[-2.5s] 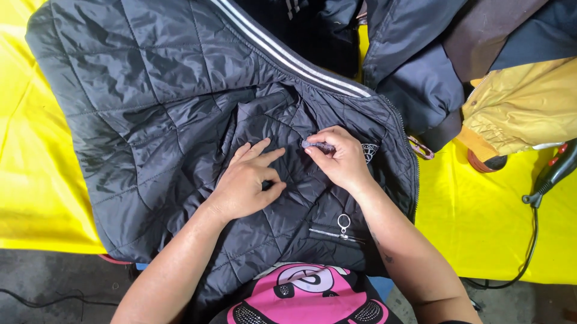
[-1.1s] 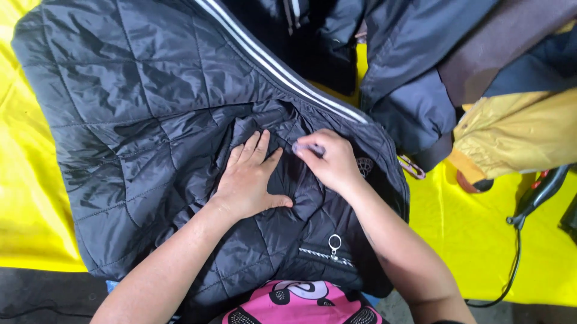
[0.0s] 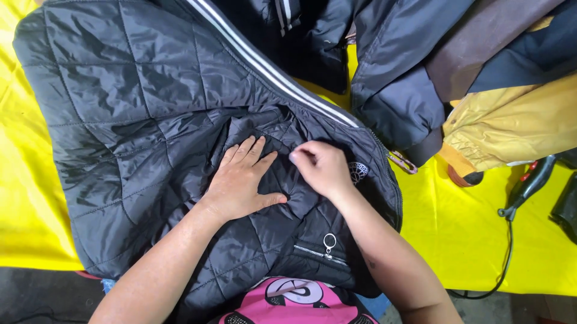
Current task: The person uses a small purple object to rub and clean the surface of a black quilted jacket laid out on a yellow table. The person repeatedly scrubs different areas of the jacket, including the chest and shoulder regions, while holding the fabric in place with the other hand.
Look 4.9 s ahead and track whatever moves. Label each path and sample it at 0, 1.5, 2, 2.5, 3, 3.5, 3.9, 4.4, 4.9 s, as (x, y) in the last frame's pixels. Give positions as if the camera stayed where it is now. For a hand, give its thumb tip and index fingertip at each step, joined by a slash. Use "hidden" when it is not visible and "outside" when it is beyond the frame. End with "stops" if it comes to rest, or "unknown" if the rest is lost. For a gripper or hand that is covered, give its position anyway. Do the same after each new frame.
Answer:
small purple cleaning wad: (298, 157) (282, 143) (278, 141) (276, 180) (285, 142) (274, 142) (271, 176) (283, 166) (294, 144)
left hand: (286, 200)/(274, 154) (289, 211)/(272, 134) (289, 209)/(268, 132) (273, 203)/(267, 131) (289, 205)/(266, 130) (288, 201)/(267, 131) (277, 197)/(266, 131) (286, 183)/(263, 139) (286, 169)/(264, 132)
right hand: (292, 152)/(292, 149) (280, 149)/(279, 141) (272, 148)/(274, 142) (263, 184)/(265, 175) (276, 147)/(280, 140) (272, 147)/(275, 148) (271, 177)/(268, 170) (275, 167)/(273, 161) (284, 147)/(284, 137)

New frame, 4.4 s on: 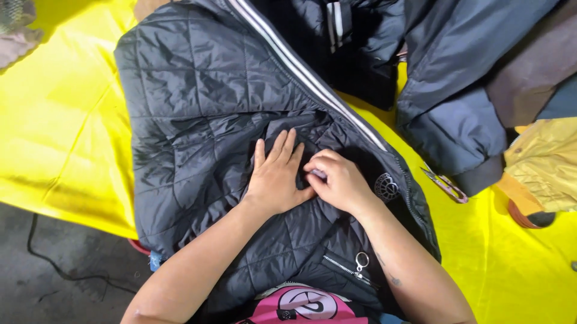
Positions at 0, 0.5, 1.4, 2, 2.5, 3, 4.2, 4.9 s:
small purple cleaning wad: (316, 174) (331, 154) (321, 177) (319, 164) (325, 161) (337, 166) (320, 175) (306, 142)
left hand: (317, 190)/(302, 147) (319, 177)/(304, 140) (301, 174)/(306, 150) (298, 171)/(306, 155) (301, 170)/(308, 156) (307, 176)/(308, 158) (312, 191)/(300, 131) (304, 184)/(290, 125)
right hand: (309, 174)/(308, 168) (320, 157)/(322, 146) (310, 182)/(309, 173) (314, 167)/(312, 158) (319, 159)/(319, 154) (325, 167)/(328, 160) (312, 172)/(313, 162) (304, 149)/(307, 141)

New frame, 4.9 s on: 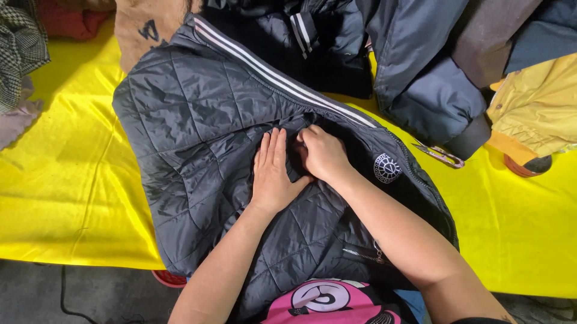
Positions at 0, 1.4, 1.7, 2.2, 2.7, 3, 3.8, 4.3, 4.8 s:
small purple cleaning wad: (300, 144) (293, 149) (277, 193) (290, 177) (284, 194) (281, 204) (284, 173) (275, 189) (266, 190)
black quilted jacket: (270, 160) (266, 168) (265, 170) (267, 169) (266, 172) (266, 171) (264, 172) (257, 167) (258, 164)
left hand: (307, 183)/(282, 131) (263, 158)/(262, 153) (261, 159)/(267, 156) (262, 157)/(268, 155) (262, 157)/(267, 155) (263, 157)/(268, 155) (262, 151)/(258, 144) (268, 148)/(262, 150) (261, 144)/(263, 147)
right hand: (300, 151)/(301, 143) (283, 154)/(285, 147) (274, 197)/(275, 193) (283, 182)/(284, 176) (278, 197)/(279, 192) (281, 209)/(286, 206) (274, 180)/(276, 174) (266, 196)/(268, 189) (259, 196)/(260, 190)

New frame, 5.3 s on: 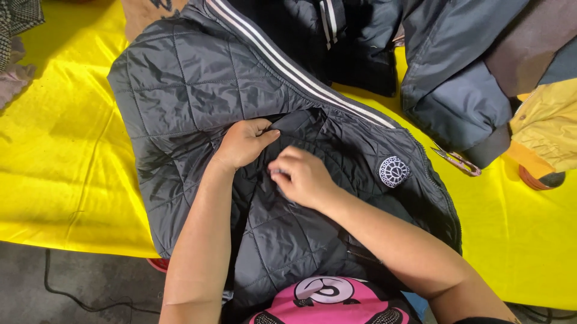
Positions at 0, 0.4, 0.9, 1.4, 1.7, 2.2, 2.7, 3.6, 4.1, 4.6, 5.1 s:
small purple cleaning wad: (278, 171) (281, 174) (307, 183) (315, 184) (316, 184) (315, 184) (317, 184) (305, 178) (300, 167) (302, 157) (304, 187)
left hand: (272, 131)/(274, 135) (271, 128)/(272, 132) (271, 129)/(272, 131) (253, 120)/(260, 118) (256, 121)/(262, 119) (297, 151)/(288, 138) (301, 147)/(288, 142) (296, 139)/(282, 127) stops
right hand: (272, 176)/(272, 171) (284, 180)/(282, 173) (302, 192)/(302, 186) (307, 191)/(307, 185) (307, 191)/(306, 184) (307, 190)/(307, 182) (307, 190)/(307, 182) (301, 182)/(302, 180) (296, 169)/(296, 162) (297, 165)/(297, 161) (300, 191)/(299, 189)

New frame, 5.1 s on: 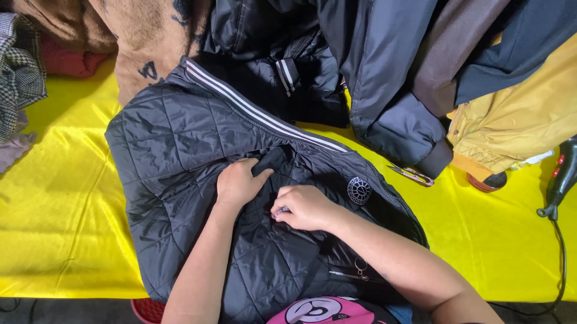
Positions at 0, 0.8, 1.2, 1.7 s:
small purple cleaning wad: (280, 212) (270, 186) (280, 218) (266, 232)
left hand: (269, 170)/(257, 162) (268, 167)/(258, 164) (268, 164)/(257, 162) (267, 163)/(251, 178)
right hand: (277, 216)/(276, 214) (267, 190)/(267, 188) (273, 222)/(273, 221) (261, 233)/(259, 233)

